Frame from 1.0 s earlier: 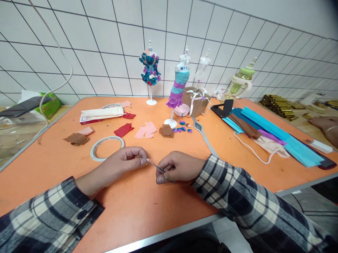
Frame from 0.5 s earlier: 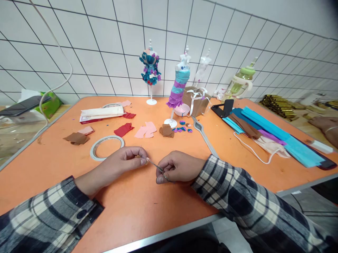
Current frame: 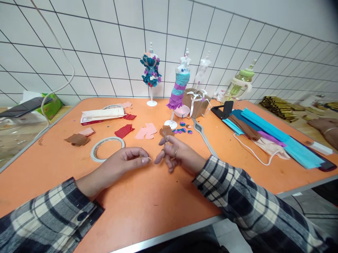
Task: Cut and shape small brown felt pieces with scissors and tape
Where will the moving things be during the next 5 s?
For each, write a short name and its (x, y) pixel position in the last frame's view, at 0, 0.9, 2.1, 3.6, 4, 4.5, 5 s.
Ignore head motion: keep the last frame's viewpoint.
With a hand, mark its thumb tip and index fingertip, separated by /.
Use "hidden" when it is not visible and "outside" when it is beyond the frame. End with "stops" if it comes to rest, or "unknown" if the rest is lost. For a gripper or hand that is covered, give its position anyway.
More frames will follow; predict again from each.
small metal scissors: (168, 148) (159, 151) (160, 146) (162, 153) (157, 167) stops
small pink and brown felt piece: (149, 160) (154, 158) (151, 153) (144, 146) (148, 153) stops
left hand: (150, 160)/(149, 163) (155, 158)/(155, 161) (152, 154)/(151, 155) (145, 150)/(145, 152) (149, 156)/(148, 158) stops
right hand: (163, 148)/(159, 152) (155, 159)/(157, 155) (151, 154)/(154, 152) (150, 167)/(155, 163) (147, 185)/(151, 174) (146, 186)/(153, 180) (148, 182)/(154, 180)

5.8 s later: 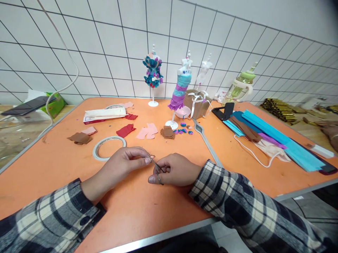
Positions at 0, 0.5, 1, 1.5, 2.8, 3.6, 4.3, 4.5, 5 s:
small metal scissors: (159, 168) (159, 168) (159, 166) (177, 147) (170, 162) hidden hidden hidden hidden
small pink and brown felt piece: (152, 157) (151, 156) (150, 154) (145, 144) (146, 146) (153, 154) (151, 157) stops
left hand: (152, 160)/(152, 161) (152, 161)/(151, 163) (151, 157)/(150, 159) (144, 145)/(145, 146) (143, 146)/(148, 147) (153, 157)/(155, 148) (152, 155)/(151, 159) (153, 156)/(154, 150) (152, 154)/(150, 156)
right hand: (148, 183)/(156, 181) (148, 186)/(157, 181) (152, 181)/(154, 175) (174, 160)/(175, 149) (178, 136)/(173, 135) (155, 155)/(157, 155) (152, 158)/(153, 156) (153, 159)/(153, 158) (151, 160)/(155, 159)

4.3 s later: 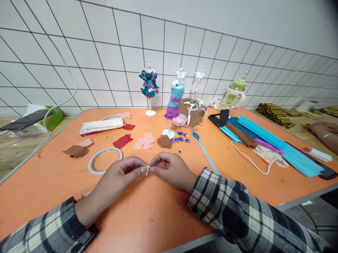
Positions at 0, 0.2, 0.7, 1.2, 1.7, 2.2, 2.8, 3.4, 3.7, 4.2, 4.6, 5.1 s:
left hand: (148, 167)/(148, 171) (149, 169)/(150, 161) (148, 166)/(147, 168) (151, 170)/(150, 168) (150, 169)/(149, 171) (147, 169)/(146, 171) (150, 174)/(147, 176) (150, 168)/(149, 167) (152, 172)/(151, 173) (148, 167)/(146, 168) (150, 172)/(150, 173) (151, 172)/(151, 175)
right hand: (148, 170)/(150, 168) (150, 171)/(150, 170) (148, 172)/(152, 171) (151, 169)/(150, 170) (153, 170)/(150, 171) (155, 170)/(151, 172) (155, 172)/(152, 174) (157, 169)/(153, 171) (156, 172)/(152, 173) (153, 171)/(155, 167) (164, 161)/(162, 158) (151, 172)/(153, 171)

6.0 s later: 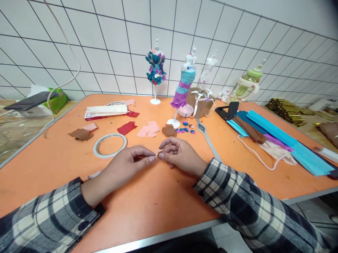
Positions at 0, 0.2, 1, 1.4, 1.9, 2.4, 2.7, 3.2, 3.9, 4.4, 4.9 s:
small pink and brown felt piece: (157, 155) (156, 158) (158, 166) (157, 167) (155, 168) (156, 163) (155, 162) (156, 161) (160, 168) stops
left hand: (156, 157)/(156, 159) (157, 160)/(155, 162) (157, 165)/(157, 168) (158, 162)/(156, 165) (158, 163)/(156, 166) (159, 162)/(157, 163) (158, 162)/(155, 164) (158, 161)/(154, 164) (156, 166)/(154, 168) (158, 169)/(157, 168) (157, 168)/(155, 168)
right hand: (157, 157)/(160, 151) (154, 162)/(157, 150) (157, 169)/(154, 155) (155, 172)/(154, 155) (154, 171)/(155, 155) (159, 165)/(156, 151) (159, 163)/(156, 150) (159, 161)/(159, 161) (161, 164)/(160, 166) (164, 163)/(162, 164) (161, 167)/(161, 169)

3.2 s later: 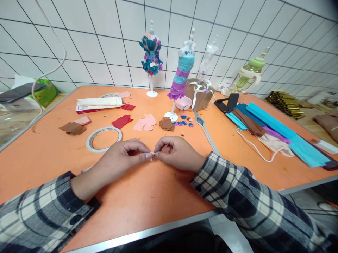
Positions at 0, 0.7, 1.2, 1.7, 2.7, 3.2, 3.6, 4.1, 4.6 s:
small pink and brown felt piece: (153, 155) (157, 162) (157, 163) (155, 163) (155, 161) (155, 161) (155, 160) (154, 159) (153, 158)
left hand: (154, 155)/(150, 158) (153, 160)/(151, 162) (155, 163)/(153, 162) (154, 162)/(152, 162) (150, 160)/(152, 163) (152, 158)/(151, 159) (152, 159)/(152, 162) (150, 158)/(151, 161) (149, 158)/(151, 160)
right hand: (156, 155)/(155, 155) (157, 158)/(157, 161) (161, 157)/(159, 158) (158, 161)/(158, 164) (160, 159)/(160, 161) (159, 159)/(159, 160) (159, 158)/(160, 159) (157, 156)/(156, 157) (156, 157)/(157, 160)

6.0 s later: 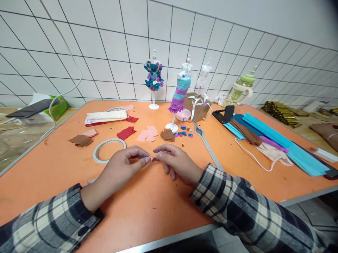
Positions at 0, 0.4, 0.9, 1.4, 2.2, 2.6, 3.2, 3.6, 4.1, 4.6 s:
left hand: (153, 158)/(150, 162) (153, 160)/(151, 163) (155, 159)/(153, 163) (156, 163)/(153, 166) (154, 161)/(152, 164) (154, 158)/(152, 155) (153, 158)/(152, 161) (156, 162)/(152, 164) (156, 165)/(154, 167) (155, 163)/(152, 167)
right hand: (155, 156)/(154, 155) (153, 160)/(155, 161) (155, 160)/(156, 161) (153, 162)/(156, 163) (156, 162)/(156, 163) (158, 162)/(157, 163) (155, 163)/(156, 164) (156, 160)/(156, 161) (159, 162)/(158, 163) (154, 165)/(156, 164)

